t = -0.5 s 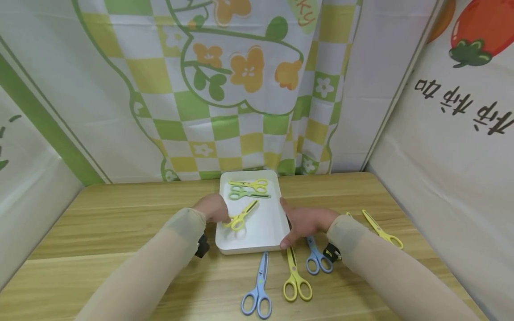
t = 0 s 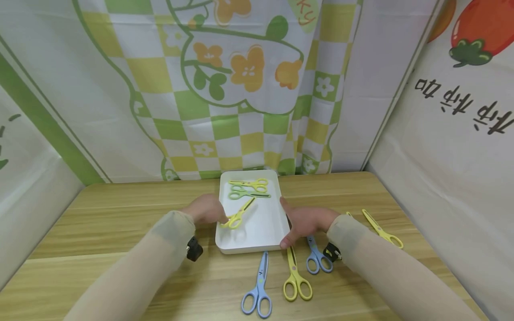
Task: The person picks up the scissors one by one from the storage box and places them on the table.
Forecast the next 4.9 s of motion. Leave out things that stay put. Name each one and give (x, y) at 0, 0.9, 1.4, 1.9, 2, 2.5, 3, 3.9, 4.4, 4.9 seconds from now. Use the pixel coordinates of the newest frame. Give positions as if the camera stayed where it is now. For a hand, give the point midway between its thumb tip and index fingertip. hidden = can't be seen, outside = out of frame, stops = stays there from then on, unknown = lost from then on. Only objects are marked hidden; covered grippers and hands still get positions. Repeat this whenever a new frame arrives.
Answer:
yellow scissors: (239, 215) (218, 220) (199, 231) (190, 241) (190, 247) (196, 261) (199, 274) (233, 288) stops
left hand: (219, 221) (197, 228) (177, 237) (167, 247) (166, 251) (191, 260) (190, 283) (221, 299) (222, 297) (218, 297)

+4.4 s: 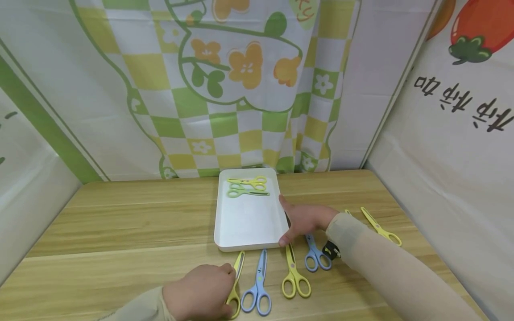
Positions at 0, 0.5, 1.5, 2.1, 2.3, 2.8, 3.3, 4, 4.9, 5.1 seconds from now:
green scissors: (246, 192) (246, 192) (246, 192) (246, 192) (246, 192) (246, 195) (250, 206) (248, 208) (246, 207) (244, 199)
left hand: (220, 295) (216, 295) (228, 206) (230, 203) (231, 202) (233, 206) (234, 208) (226, 201) (223, 205) (221, 201)

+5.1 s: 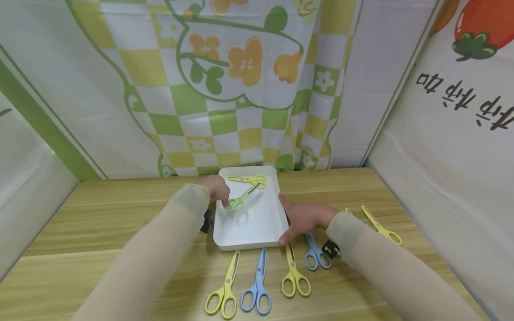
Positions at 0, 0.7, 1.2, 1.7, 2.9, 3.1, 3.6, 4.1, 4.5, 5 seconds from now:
green scissors: (243, 198) (206, 188) (192, 220) (205, 240) (210, 251) stops
yellow scissors: (249, 180) (249, 180) (249, 180) (249, 180) (249, 180) (249, 180) (247, 182) (251, 194) (252, 203) (252, 207)
left hand: (220, 200) (187, 195) (172, 222) (186, 244) (249, 185) (256, 186) (260, 197) (254, 209) (236, 205) (236, 207)

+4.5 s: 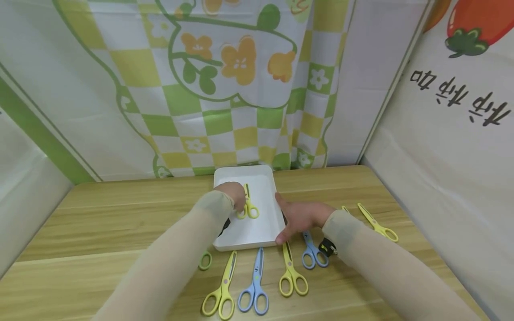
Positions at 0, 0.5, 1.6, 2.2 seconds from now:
yellow scissors: (247, 203) (247, 207) (213, 193) hidden
left hand: (232, 205) (232, 207) (188, 201) unknown

